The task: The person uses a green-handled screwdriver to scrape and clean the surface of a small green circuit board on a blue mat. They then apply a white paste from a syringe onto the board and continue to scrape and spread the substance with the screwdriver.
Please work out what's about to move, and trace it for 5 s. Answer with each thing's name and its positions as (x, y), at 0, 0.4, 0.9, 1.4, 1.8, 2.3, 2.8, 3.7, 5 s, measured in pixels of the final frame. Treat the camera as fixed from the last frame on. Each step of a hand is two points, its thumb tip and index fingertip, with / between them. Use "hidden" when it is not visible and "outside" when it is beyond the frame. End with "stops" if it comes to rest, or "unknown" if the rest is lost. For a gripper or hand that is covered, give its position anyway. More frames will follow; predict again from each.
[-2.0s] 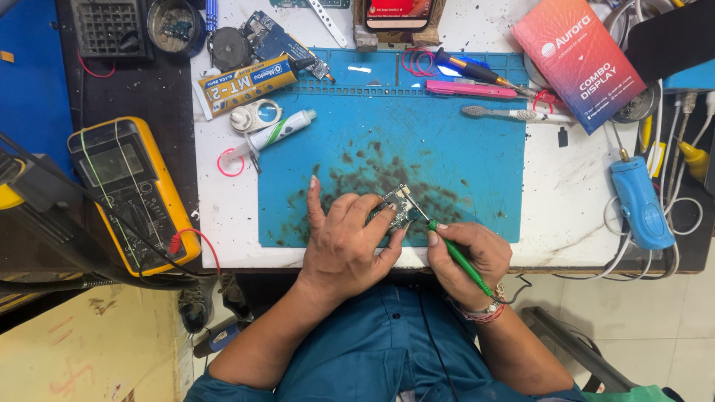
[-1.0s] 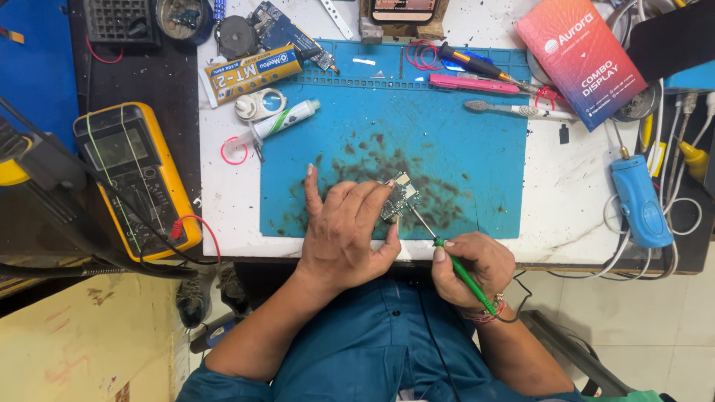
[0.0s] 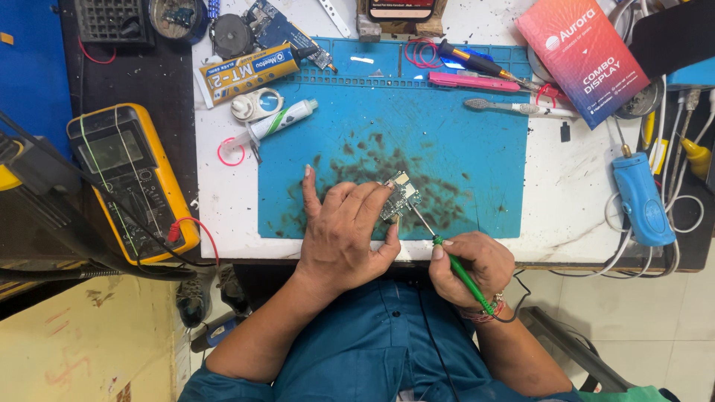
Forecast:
green-handled screwdriver-like tool: (455, 264) (452, 263) (451, 263) (451, 262) (463, 255) (471, 250) (446, 247) (439, 244) (440, 242)
small squarish circuit board: (397, 197) (397, 197) (397, 198) (398, 197) (398, 198) (382, 194) (384, 175) stops
right hand: (440, 244)/(449, 245) (438, 245)/(448, 244) (435, 244)/(444, 244) (435, 245)/(445, 245) (452, 246)/(462, 241) (463, 244)/(474, 237) (433, 236)/(444, 231) (424, 233)/(433, 226) (425, 232)/(433, 225)

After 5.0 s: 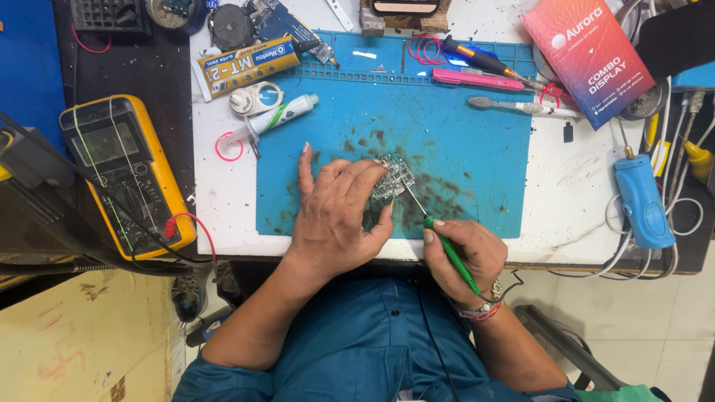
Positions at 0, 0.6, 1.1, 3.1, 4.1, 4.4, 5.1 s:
green-handled screwdriver-like tool: (444, 242) (443, 243) (461, 241) (489, 229) (469, 206) (492, 202) (461, 240)
small squarish circuit board: (391, 179) (392, 181) (399, 191) (429, 189) (429, 189) (386, 143) (337, 128)
long green circuit board: hidden hidden hidden hidden (418, 196) (402, 195) (394, 179)
left hand: (388, 209)/(384, 167) (389, 209)/(385, 166) (386, 206)/(380, 163) outside (421, 194)/(423, 184) (412, 225)/(397, 149) (394, 199)/(384, 155)
right hand: (428, 232)/(437, 225) (428, 231)/(437, 227) (450, 232)/(460, 223) (453, 220)/(482, 195) (453, 199)/(462, 177) (477, 194)/(483, 172) (448, 227)/(458, 219)

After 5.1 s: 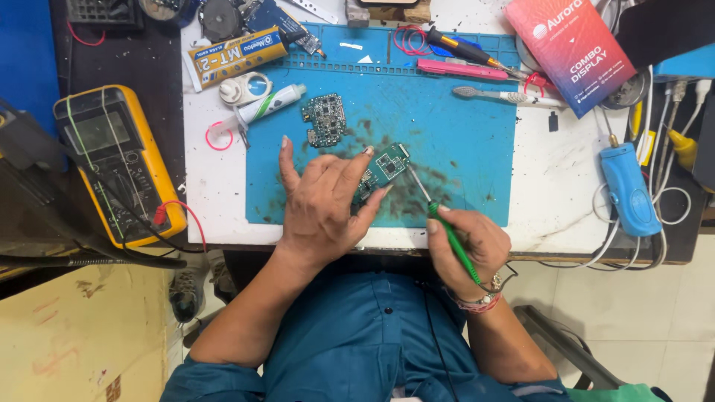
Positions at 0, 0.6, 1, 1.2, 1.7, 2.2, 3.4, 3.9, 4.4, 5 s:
green-handled screwdriver-like tool: (447, 229) (439, 229) (438, 232) (439, 231) (481, 162) (486, 188) (468, 187) stops
white paste syringe: (264, 107) (264, 107) (264, 107) (264, 107) (264, 107) (276, 102) (319, 162) (327, 169) (337, 174) (345, 187)
pink utility knife: (461, 69) (461, 69) (461, 69) (461, 69) (461, 69) (461, 69) (461, 69) (455, 57) (558, 43) (457, 189)
left hand: (381, 191)/(368, 147) (379, 192)/(369, 150) (379, 193)/(369, 152) (380, 194)/(368, 151) (377, 191)/(361, 146) (292, 119)/(274, 91) (327, 171)/(320, 142) (342, 176)/(331, 143) (345, 184)/(337, 151) (349, 195)/(346, 175)
right hand: (435, 218)/(443, 209) (426, 215)/(433, 211) (426, 215)/(433, 211) (429, 216)/(435, 211) (515, 172)/(477, 152) (511, 196)/(465, 195) (501, 81)/(495, 69) (464, 67)/(474, 64) (567, 76)/(554, 46) (426, 181)/(408, 166)

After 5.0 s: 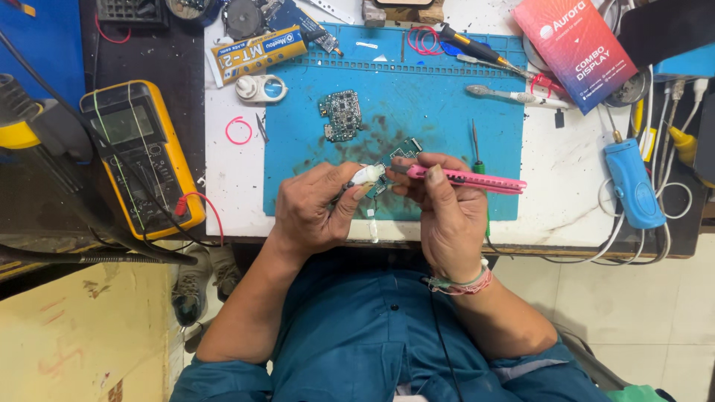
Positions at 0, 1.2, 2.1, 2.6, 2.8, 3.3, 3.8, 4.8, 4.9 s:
green-handled screwdriver-like tool: (478, 165) (478, 165) (478, 165) (478, 165) (478, 165) (478, 165) (478, 165) (520, 179) (518, 174)
white paste syringe: (357, 179) (362, 179) (342, 151) (303, 141) stops
pink utility knife: (467, 179) (452, 172) (465, 172) (455, 210) (436, 210) (421, 200) (497, 175) (522, 134) (522, 134)
left hand: (364, 184)/(362, 165) (366, 185)/(364, 165) (347, 160)/(339, 133) (394, 191)/(380, 156) stops
right hand: (438, 170)/(421, 156) (430, 165)/(412, 157) (450, 164)/(431, 155) (432, 196)/(439, 171) (420, 199)/(423, 174) (406, 198)/(405, 176) (484, 166)/(497, 147) (522, 198)/(526, 165) (495, 204)/(516, 171)

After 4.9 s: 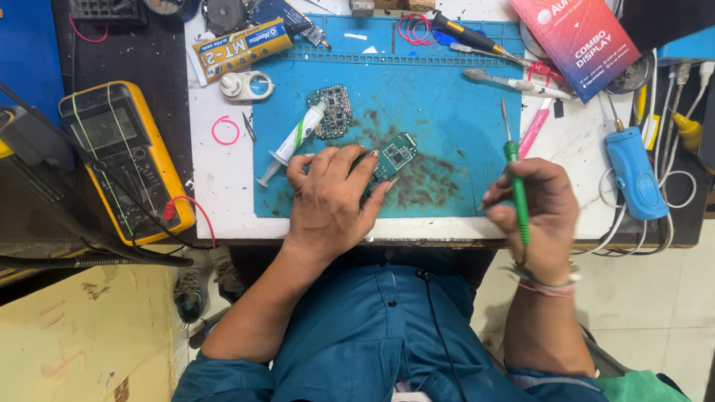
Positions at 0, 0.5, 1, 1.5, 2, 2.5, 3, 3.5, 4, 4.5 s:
green-handled screwdriver-like tool: (516, 179) (543, 198) (621, 206) (453, 218) (454, 215) (452, 216) stops
right hand: (492, 206)/(515, 172) (532, 192)/(528, 175) (597, 215)/(594, 220) (445, 210)/(461, 210) (442, 204)/(451, 200) (438, 205)/(448, 202) stops

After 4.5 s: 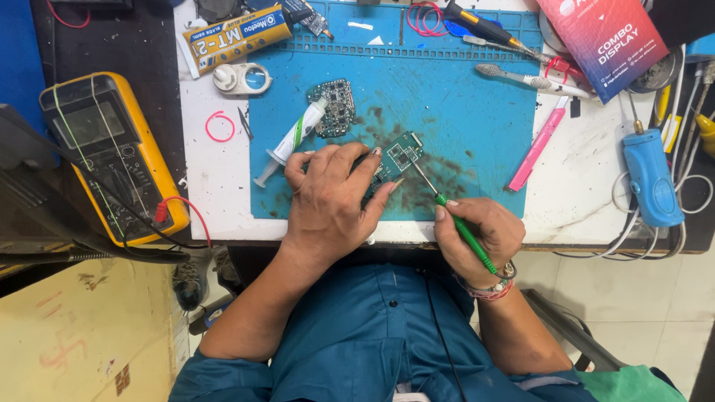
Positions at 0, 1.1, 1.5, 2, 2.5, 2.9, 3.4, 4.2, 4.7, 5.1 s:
green-handled screwdriver-like tool: (457, 221) (457, 221) (456, 221) (455, 220) (457, 221) (455, 221) (454, 219) (458, 221) (457, 222) (489, 223)
right hand: (442, 206)/(453, 206) (441, 207)/(452, 206) (441, 207)/(451, 206) (441, 208)/(450, 204) (442, 205)/(452, 204) (440, 207)/(450, 205) (439, 203)/(450, 200) (444, 205)/(456, 206) (443, 208)/(455, 207) (468, 210)/(476, 190)

